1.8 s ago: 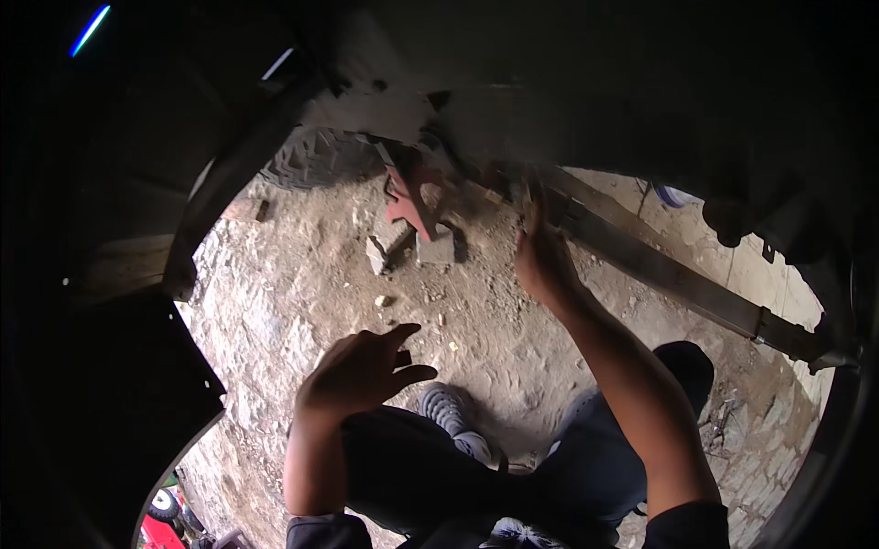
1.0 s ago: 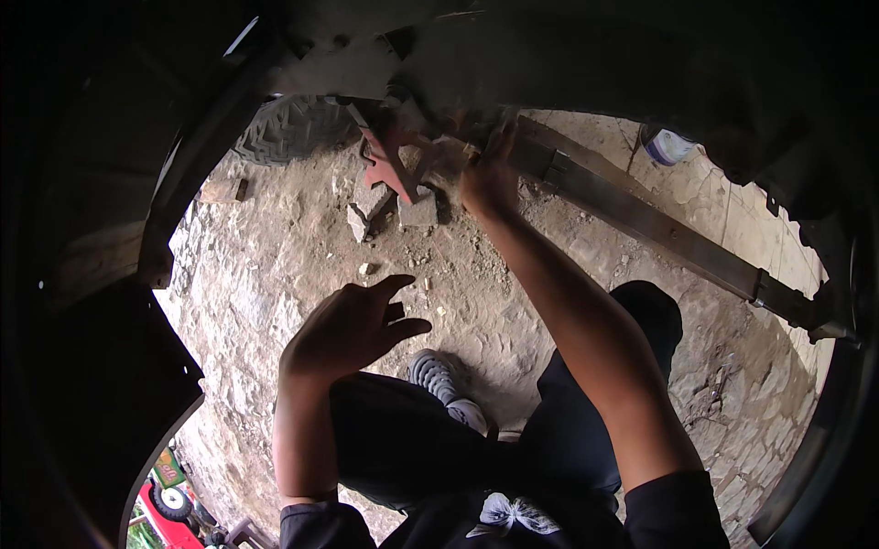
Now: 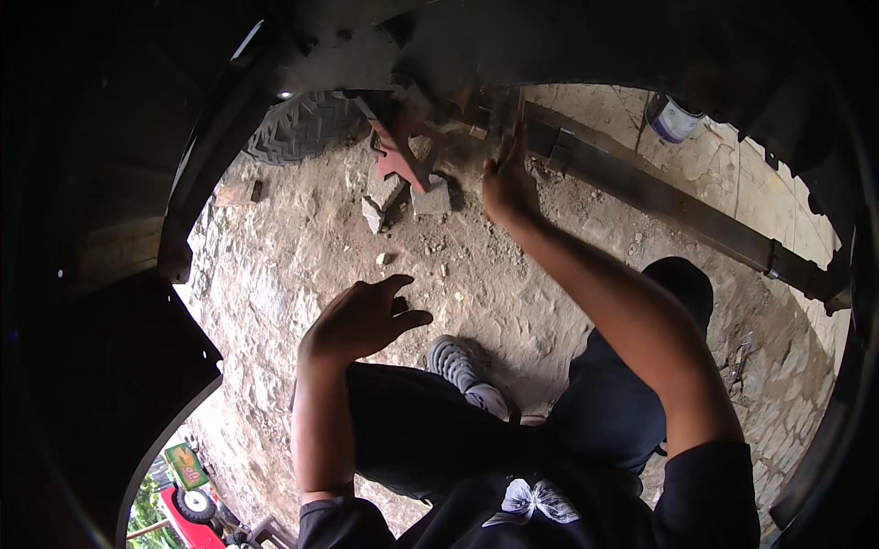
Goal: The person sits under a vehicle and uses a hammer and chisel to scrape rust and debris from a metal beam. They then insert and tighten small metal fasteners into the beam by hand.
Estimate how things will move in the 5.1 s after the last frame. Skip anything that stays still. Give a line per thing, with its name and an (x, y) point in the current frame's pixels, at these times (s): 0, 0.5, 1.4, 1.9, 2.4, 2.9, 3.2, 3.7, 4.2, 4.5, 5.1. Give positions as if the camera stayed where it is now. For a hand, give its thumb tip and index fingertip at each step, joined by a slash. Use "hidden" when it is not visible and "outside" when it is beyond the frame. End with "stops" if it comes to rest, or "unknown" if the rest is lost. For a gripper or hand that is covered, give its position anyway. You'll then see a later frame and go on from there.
wooden-handled wire brush: (514, 118) (513, 120) (523, 116) (533, 104) (489, 111) (483, 117) (484, 103) (483, 121) (491, 114) (496, 110) (510, 118)
left hand: (429, 320)/(403, 284) (441, 318)/(425, 274) (451, 330)/(429, 284) (444, 321)/(430, 274) (416, 319)/(391, 279) (429, 316)/(401, 277) (436, 311)/(410, 271) (417, 316)/(394, 274) (435, 311)/(409, 281) (455, 323)/(435, 287) (453, 316)/(433, 284)
right hand: (489, 164)/(524, 126) (481, 162)/(523, 124) (495, 135)/(532, 103) (508, 112)/(538, 77) (500, 165)/(506, 107) (456, 176)/(496, 122) (444, 123)/(501, 90) (456, 169)/(497, 124) (488, 170)/(508, 111) (489, 158)/(506, 104) (511, 157)/(512, 97)

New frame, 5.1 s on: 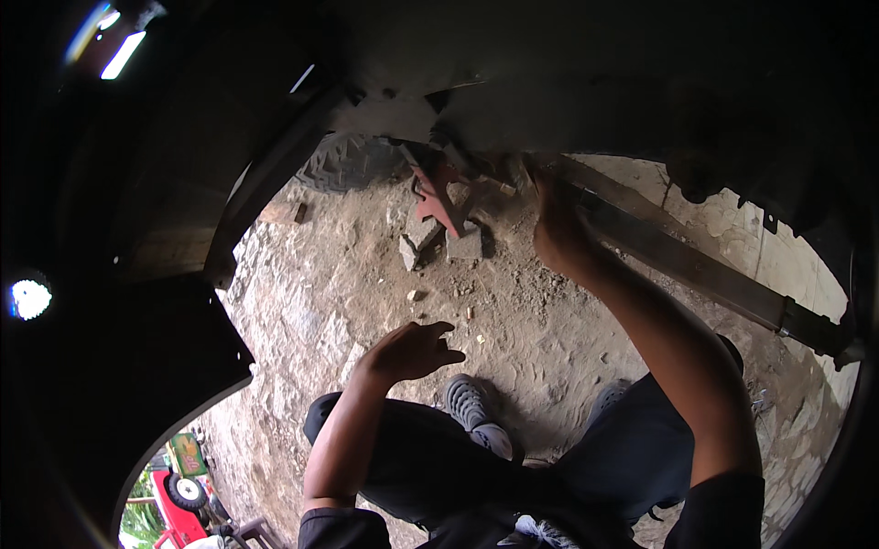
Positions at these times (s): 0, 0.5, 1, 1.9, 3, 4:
wooden-handled wire brush: (532, 178) (579, 230) (540, 187) (544, 177) (551, 296) (544, 345)
left hand: (465, 359)/(451, 328) (460, 406)/(454, 357) (456, 374)/(444, 327) (488, 404)/(497, 344) (471, 350)/(473, 335) (461, 301)/(453, 262)
right hand: (531, 216)/(534, 159) (586, 266)/(599, 236) (543, 205)/(546, 170) (525, 203)/(546, 168) (572, 339)/(566, 301) (456, 282)/(452, 238)

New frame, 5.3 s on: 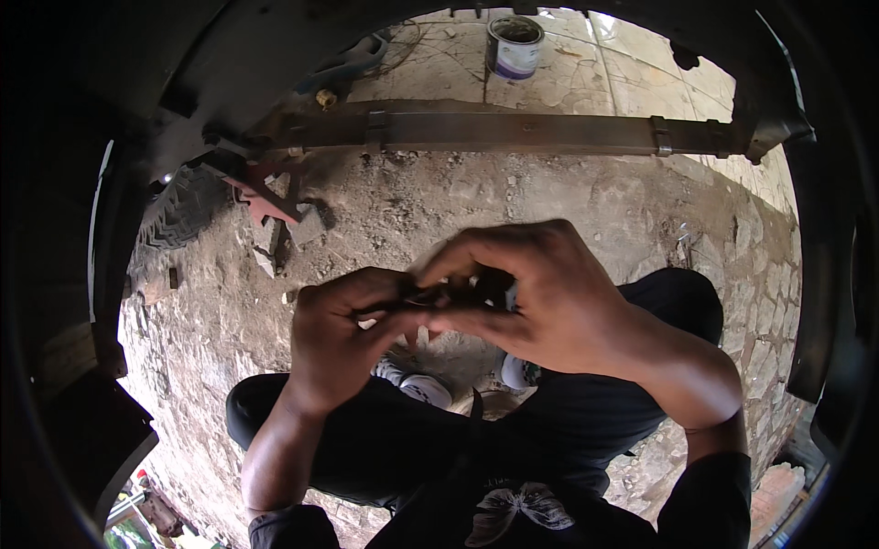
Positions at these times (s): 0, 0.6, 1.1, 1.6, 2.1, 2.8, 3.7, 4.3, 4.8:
piece of reddish sandpaper: (429, 295) (512, 309) (508, 226) (528, 156) (656, 245) hidden (433, 177) (419, 160) (434, 161)
left hand: (421, 314)/(417, 287) (472, 280)/(476, 283) (455, 200)/(489, 199) (467, 132)/(480, 110) (660, 315)/(666, 244) (418, 181)/(430, 165) (411, 171)/(424, 170) (391, 171)/(407, 158) (409, 177)/(417, 163)
right hand: (435, 331)/(441, 287) (470, 257)/(473, 231) (477, 203)/(457, 144) (551, 190)/(541, 149) (682, 268)/(677, 232) (471, 153)/(460, 136) (470, 166)/(467, 157) (439, 162)/(429, 140) (453, 172)/(431, 136)

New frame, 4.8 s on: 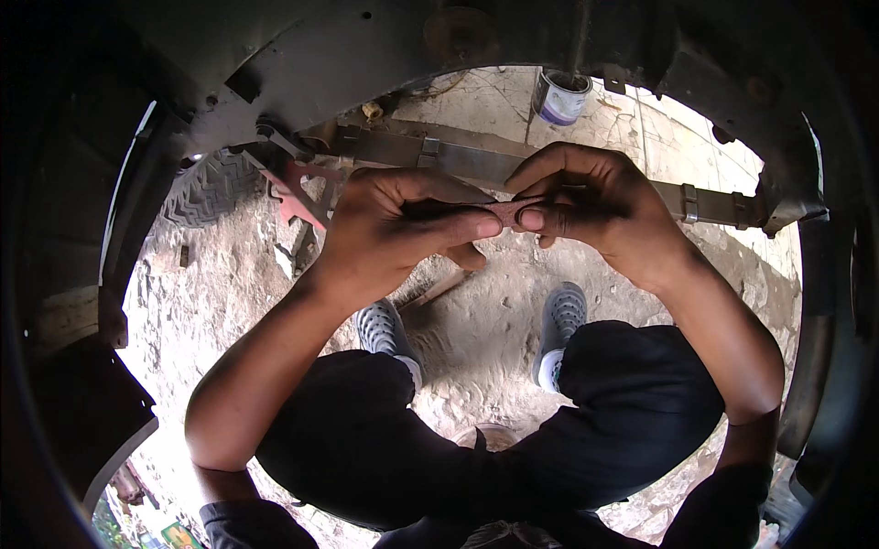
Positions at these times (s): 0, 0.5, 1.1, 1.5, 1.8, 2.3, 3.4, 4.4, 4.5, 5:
piece of reddish sandpaper: (508, 213) (509, 234) (524, 242) (535, 240) (530, 215) (526, 209) (520, 172) (558, 169) (560, 184) (559, 171)
left hand: (486, 225)/(490, 210) (495, 259)/(510, 221) (521, 261)/(519, 240) (505, 254)/(513, 214) (516, 233)/(507, 186) (525, 233)/(512, 172) (526, 194)/(462, 108) (493, 309)/(490, 273) (473, 302)/(469, 269) (474, 287)/(467, 255)
right hand: (524, 226)/(507, 188) (546, 238)/(529, 220) (554, 254)/(534, 232) (563, 257)/(542, 230) (547, 248)/(536, 225) (549, 228)/(541, 202) (538, 182)/(537, 172) (553, 174)/(551, 167) (554, 185)/(551, 179) (553, 177)/(548, 169)

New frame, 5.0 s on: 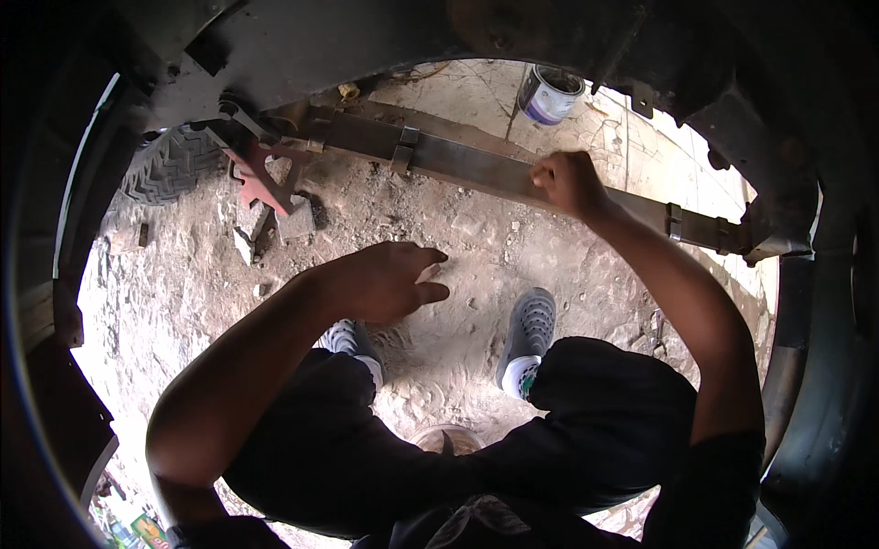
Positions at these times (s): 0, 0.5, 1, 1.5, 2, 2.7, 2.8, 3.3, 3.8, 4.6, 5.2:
piece of reddish sandpaper: (541, 174) (547, 180) (516, 163) (502, 172) (507, 171) (500, 165) (503, 178) (507, 172) (480, 151) (452, 160) (472, 168)
left hand: (446, 297)/(439, 259) (442, 305)/(433, 272) (393, 292)/(418, 265) (369, 317)/(388, 286) (388, 328)/(412, 289) (394, 335)/(411, 297) (398, 333)/(412, 291) (396, 330)/(400, 287) (381, 257)/(379, 213) (383, 191)/(405, 144) (390, 189)/(405, 145)
right hand: (534, 180)/(530, 171) (536, 188)/(536, 178) (499, 178)/(502, 165) (492, 186)/(495, 172) (488, 183)/(496, 173) (479, 175)/(493, 166) (481, 186)/(493, 177) (485, 179)/(499, 169) (463, 159)/(476, 149) (444, 171)/(456, 157) (458, 180)/(466, 165)

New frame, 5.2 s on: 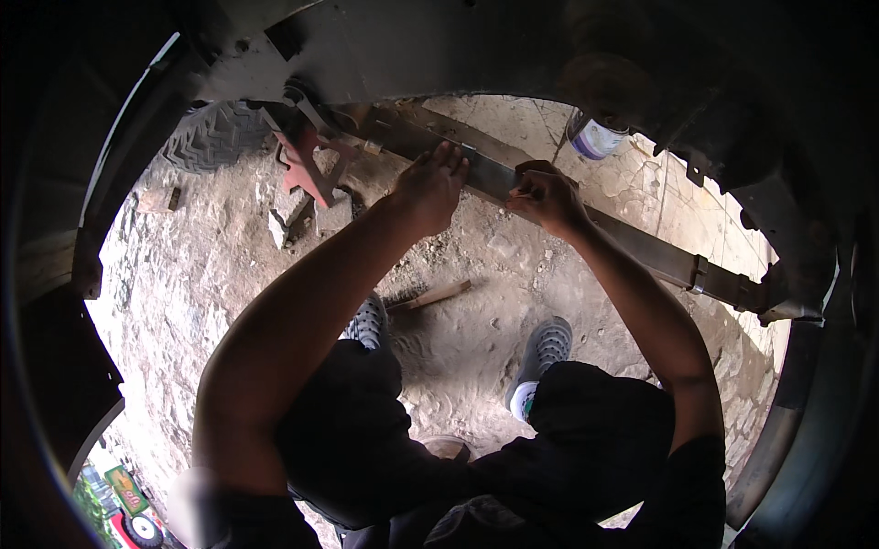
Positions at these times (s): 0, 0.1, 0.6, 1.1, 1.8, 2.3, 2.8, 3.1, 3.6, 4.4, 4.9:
piece of reddish sandpaper: (523, 192) (515, 187) (517, 193) (517, 186) (547, 191) (483, 169) (547, 194) (507, 179) (526, 181) (508, 172) (572, 201)
left hand: (441, 199)/(463, 158) (444, 197)/(465, 158) (432, 197)/(458, 159) (427, 197)/(458, 158) (433, 200)/(458, 160) (433, 205)/(459, 161) (434, 206)/(457, 159) (426, 208)/(456, 160) (437, 210)/(455, 160) stops
right hand: (508, 202)/(518, 188) (498, 199)/(508, 184) (502, 205)/(510, 190) (498, 201)/(513, 187) (524, 203)/(537, 193) (466, 185)/(483, 171) (527, 209)/(540, 196) (494, 197)/(507, 183) (510, 194)/(524, 180) (496, 186)/(511, 172) (552, 210)/(565, 198)

